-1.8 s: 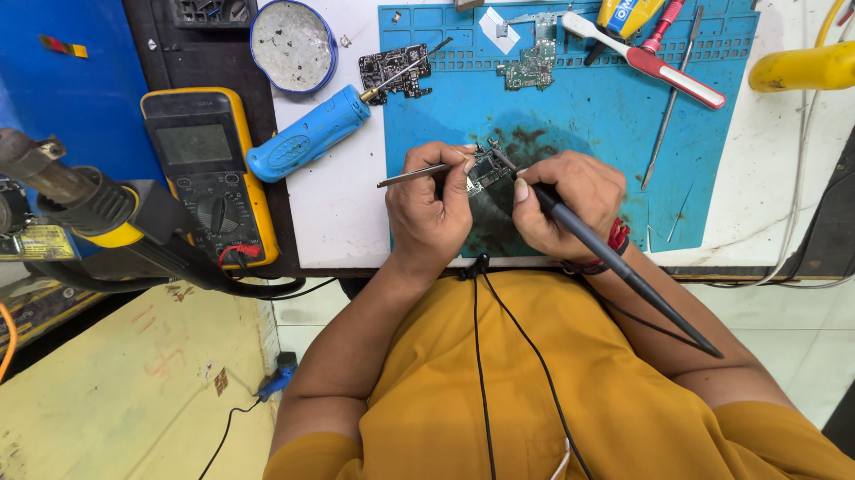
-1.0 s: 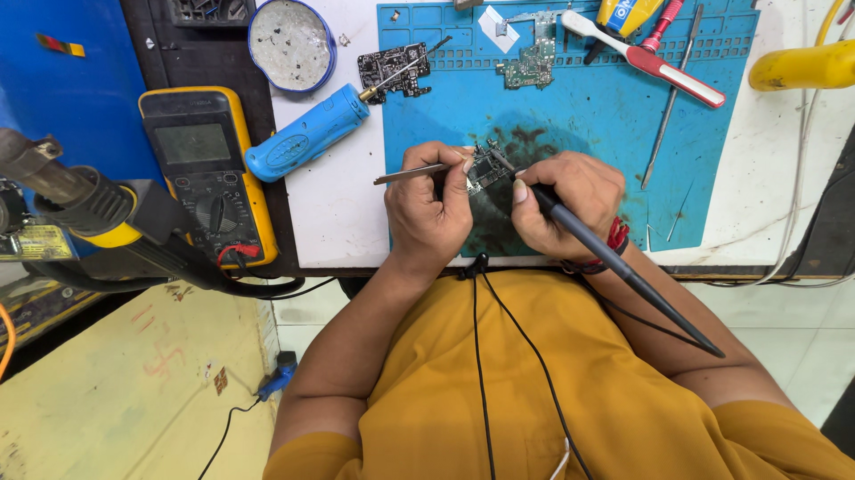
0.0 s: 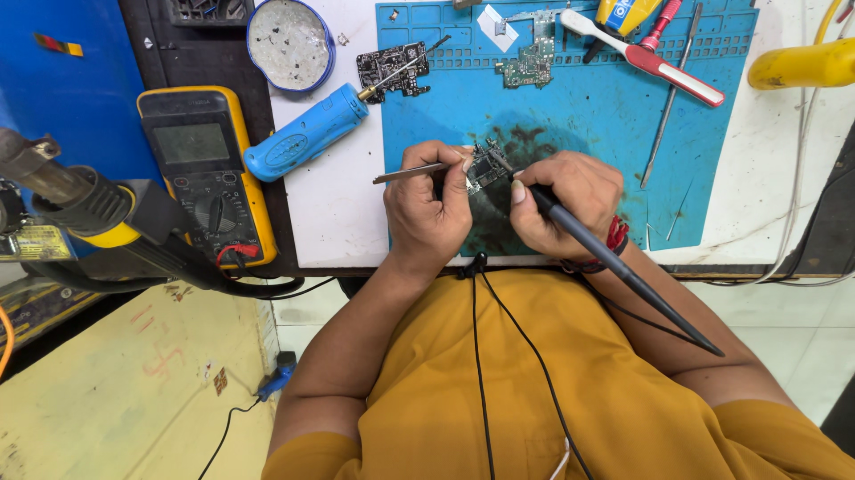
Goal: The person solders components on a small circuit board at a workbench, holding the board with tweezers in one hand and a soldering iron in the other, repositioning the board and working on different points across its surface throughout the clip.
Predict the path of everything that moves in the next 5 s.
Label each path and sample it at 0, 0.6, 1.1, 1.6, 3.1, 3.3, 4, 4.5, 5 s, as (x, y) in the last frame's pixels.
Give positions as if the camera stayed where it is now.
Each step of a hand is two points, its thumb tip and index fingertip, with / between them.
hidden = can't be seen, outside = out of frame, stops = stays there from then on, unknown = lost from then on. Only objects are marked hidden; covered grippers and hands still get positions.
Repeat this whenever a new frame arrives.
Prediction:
dark grey soldering iron: (588, 239) (588, 238) (587, 237) (587, 237) (587, 238) (587, 238) (583, 227) (531, 208) (535, 195)
metal tweezers: (423, 169) (423, 169) (424, 169) (423, 170) (423, 170) (422, 170) (419, 165) (401, 153) (405, 150)
left hand: (463, 159)/(450, 153) (464, 159)/(451, 153) (464, 159)/(451, 154) (464, 160)/(452, 154) (463, 159)/(451, 153) (463, 159)/(451, 153) (462, 155)/(448, 150) (447, 141)/(431, 132) (448, 147)/(434, 135)
right hand: (519, 180)/(529, 177) (519, 180)/(529, 177) (519, 181)/(528, 178) (518, 181)/(528, 178) (517, 180)/(528, 175) (518, 181)/(526, 178) (520, 170)/(530, 158) (497, 160)/(499, 143) (497, 159)/(520, 108)

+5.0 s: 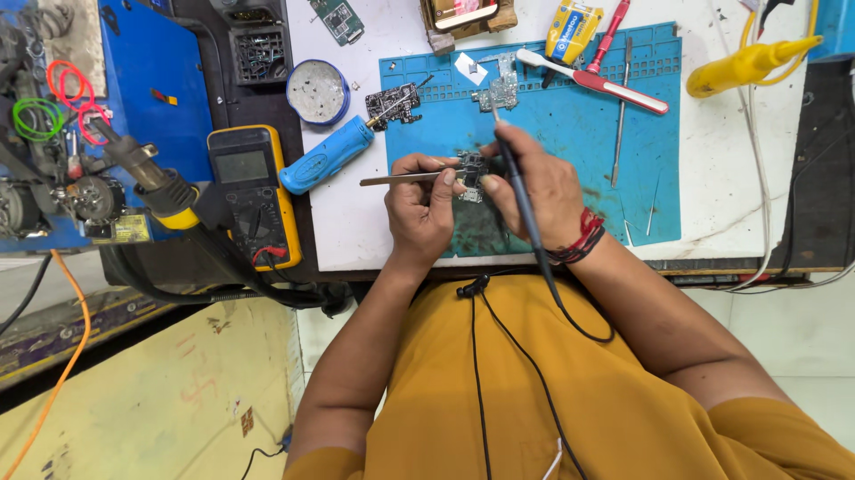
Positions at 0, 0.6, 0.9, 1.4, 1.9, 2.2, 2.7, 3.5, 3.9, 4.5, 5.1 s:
dark grey soldering iron: (524, 205) (580, 189) (570, 199) (514, 207) (542, 209) (569, 203) (583, 215) (580, 217) stops
metal tweezers: (412, 177) (424, 205) (406, 187) (419, 189) (409, 187) (408, 189) (426, 214) stops
small dark green circuit board: (470, 176) (477, 177) (478, 180) (476, 184) (484, 183) stops
left hand: (447, 173)/(436, 163) (464, 202)/(452, 192) (442, 176)/(429, 172) (452, 179)/(439, 178) (449, 176)/(435, 172) (451, 179)/(439, 175) (463, 197)/(454, 194) stops
right hand: (488, 176)/(502, 132) (529, 167)/(533, 145) (510, 169)/(519, 152) (488, 185)/(483, 157) (500, 186)/(508, 143) (510, 179)/(522, 154) (520, 184)/(526, 186) (515, 188)/(523, 190) (514, 188)/(522, 190) (507, 190)/(514, 193) (507, 191)/(514, 193)

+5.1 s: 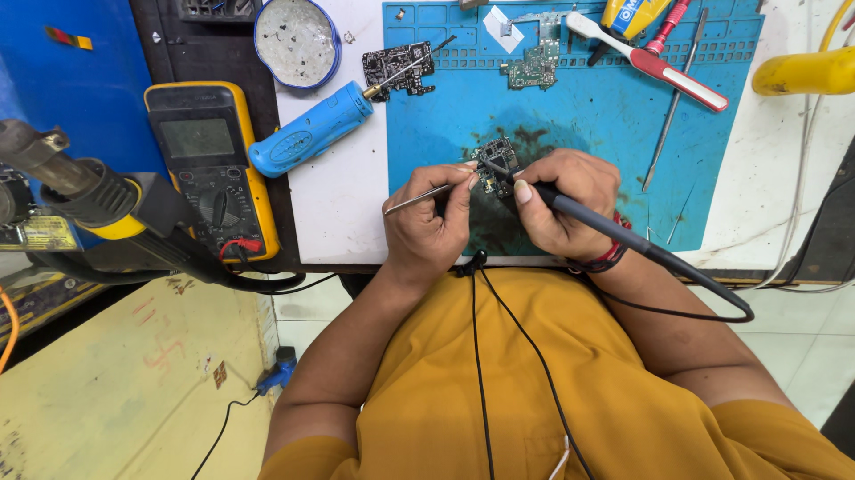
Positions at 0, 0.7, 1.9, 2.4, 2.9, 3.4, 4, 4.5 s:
dark grey soldering iron: (594, 221) (594, 218) (593, 221) (532, 194) (528, 192) (586, 198) (545, 229) (607, 219)
metal tweezers: (427, 195) (427, 195) (427, 195) (402, 183) (395, 178) (418, 174) stops
small dark green circuit board: (498, 167) (498, 167) (498, 167) (495, 165) (496, 140) (495, 134) stops
left hand: (471, 177)/(459, 175) (471, 177)/(459, 173) (470, 177)/(458, 173) (451, 167)/(435, 161) (443, 164)/(426, 156) (463, 164)/(449, 158) (459, 164)/(448, 158) (466, 167)/(454, 161)
right hand: (520, 177)/(528, 181) (520, 177)/(528, 178) (520, 177)/(527, 177) (481, 189)/(512, 136) (508, 168)/(501, 135) (527, 164)/(542, 125) (497, 195)/(505, 169) (536, 177)/(545, 171)

